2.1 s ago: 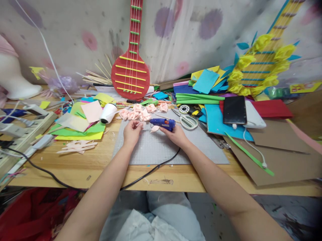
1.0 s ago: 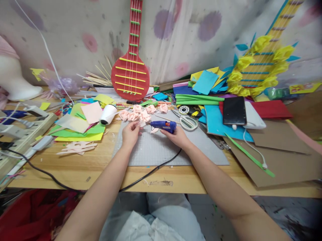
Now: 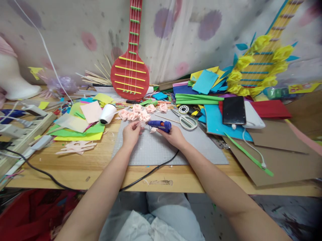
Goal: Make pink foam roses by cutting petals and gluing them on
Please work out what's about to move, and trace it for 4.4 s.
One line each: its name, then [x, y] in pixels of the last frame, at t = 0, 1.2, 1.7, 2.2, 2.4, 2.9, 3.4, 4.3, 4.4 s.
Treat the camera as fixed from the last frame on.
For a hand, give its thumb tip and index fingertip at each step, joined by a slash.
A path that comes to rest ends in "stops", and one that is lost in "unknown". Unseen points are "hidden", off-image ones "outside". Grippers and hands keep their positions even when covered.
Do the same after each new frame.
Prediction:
blue hot glue gun: [162, 125] [179, 115] [176, 119] [176, 121] stops
left hand: [141, 125]/[141, 122] [140, 124]/[140, 121] [139, 124]/[139, 121] [141, 125]/[139, 118] [140, 124]/[138, 117] [141, 125]/[139, 117] [140, 125]/[139, 118] [149, 127]/[144, 109] [149, 129]/[143, 111]
right hand: [157, 130]/[158, 128] [172, 119]/[173, 122] [171, 123]/[177, 118] [145, 131]/[143, 127] [142, 128]/[140, 125] [144, 129]/[143, 126] [148, 123]/[148, 124] [156, 117]/[157, 117] [155, 117]/[156, 117]

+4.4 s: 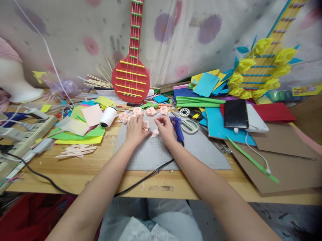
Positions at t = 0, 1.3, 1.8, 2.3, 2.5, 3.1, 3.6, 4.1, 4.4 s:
left hand: [150, 132]/[143, 114] [148, 132]/[133, 113] [146, 131]/[136, 114] [144, 128]/[135, 115] [143, 129]/[136, 115] [144, 129]/[137, 116] [144, 129]/[137, 116] [140, 125]/[132, 119] [142, 124]/[135, 120]
right hand: [155, 120]/[157, 120] [146, 126]/[147, 126] [147, 126]/[147, 124] [146, 127]/[148, 121] [146, 127]/[148, 121] [147, 126]/[149, 120] [147, 126]/[149, 120] [149, 127]/[151, 120] [159, 126]/[153, 119]

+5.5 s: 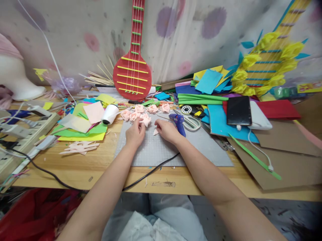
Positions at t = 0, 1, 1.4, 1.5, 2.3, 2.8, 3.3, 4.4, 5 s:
blue hot glue gun: [179, 121] [179, 121] [179, 121] [179, 121] [178, 119] [172, 118] [165, 125] [164, 125] [168, 123]
pink foam petal: hidden [153, 131] [152, 127] [149, 125] [144, 123] stops
left hand: [143, 124]/[143, 120] [151, 133]/[153, 133] [151, 129]/[151, 128] [151, 128]/[149, 125] [147, 123]/[142, 121] [144, 123]/[141, 121] [144, 123]/[141, 121] [146, 124]/[143, 121] [143, 123]/[141, 118]
right hand: [159, 128]/[154, 125] [160, 127]/[155, 123] [160, 121]/[159, 115] [159, 121]/[159, 115] [173, 120]/[181, 114] [167, 123]/[167, 123] [160, 131]/[164, 131] [159, 130]/[163, 131] [162, 128]/[164, 126]

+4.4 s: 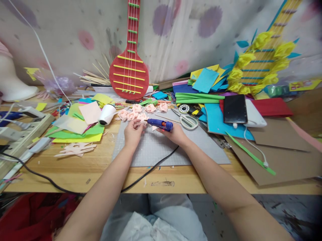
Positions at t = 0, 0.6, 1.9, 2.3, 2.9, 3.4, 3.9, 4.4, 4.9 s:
blue hot glue gun: [162, 125] [166, 123] [160, 127] [162, 125] [177, 117] stops
pink foam petal: [143, 124] [141, 123] [142, 123] [143, 123] [141, 122] [139, 120] [138, 119] [140, 120] hidden
left hand: [144, 124]/[141, 121] [141, 122]/[139, 118] [141, 123]/[140, 117] [141, 124]/[141, 117] [140, 123]/[139, 117] [139, 120]/[136, 114] [139, 122]/[137, 115] [136, 120]/[135, 116] [147, 124]/[142, 115]
right hand: [157, 130]/[161, 130] [160, 128]/[162, 126] [156, 131]/[160, 131] [157, 129]/[161, 129] [172, 121]/[174, 123] [163, 122]/[166, 112] [139, 125]/[137, 123] [146, 116]/[146, 117] [150, 114]/[152, 115]

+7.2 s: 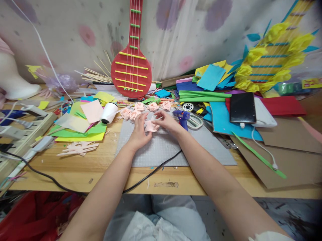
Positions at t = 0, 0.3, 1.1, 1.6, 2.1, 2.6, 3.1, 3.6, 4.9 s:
blue hot glue gun: [183, 117] [183, 117] [183, 117] [183, 117] [183, 117] [183, 117] [183, 117] [183, 117] [166, 123]
pink foam rose: [151, 126] [150, 126] [150, 125] [146, 119] [149, 113] stops
pink foam petal: hidden hidden hidden hidden hidden hidden [154, 125] [152, 124] [144, 122]
left hand: [151, 132]/[149, 113] [151, 131]/[149, 113] [151, 129]/[148, 112] [152, 126]/[144, 111] [148, 129]/[145, 112] [145, 127]/[147, 117] [151, 133]/[156, 119] [153, 122]/[153, 123] [144, 122]/[144, 124]
right hand: [152, 123]/[154, 116] [152, 126]/[154, 115] [150, 120]/[155, 112] [155, 128]/[156, 126] [157, 128]/[157, 127] [159, 125]/[157, 125] [161, 122]/[159, 123] [155, 123]/[153, 122] [159, 127]/[161, 127]

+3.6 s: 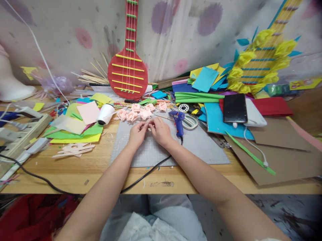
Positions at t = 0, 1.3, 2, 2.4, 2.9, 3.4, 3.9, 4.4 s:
blue hot glue gun: [178, 118] [162, 124] [161, 123] [162, 123] [160, 125] [159, 124] [163, 121] [178, 116]
pink foam petal: [148, 125] [140, 123] [141, 123] [142, 123] [142, 125] [141, 124] [141, 122] [139, 122]
left hand: [149, 123]/[149, 124] [140, 123]/[141, 126] [141, 123]/[142, 125] [142, 123]/[143, 126] [140, 123]/[142, 123] [141, 124]/[143, 124] [141, 124]/[143, 124] [140, 123]/[139, 122]
right hand: [151, 124]/[149, 123] [155, 128]/[157, 128] [155, 128]/[157, 127] [156, 127]/[157, 125] [154, 130]/[159, 130] [154, 129]/[158, 129] [157, 125]/[160, 125] [173, 119]/[177, 117]

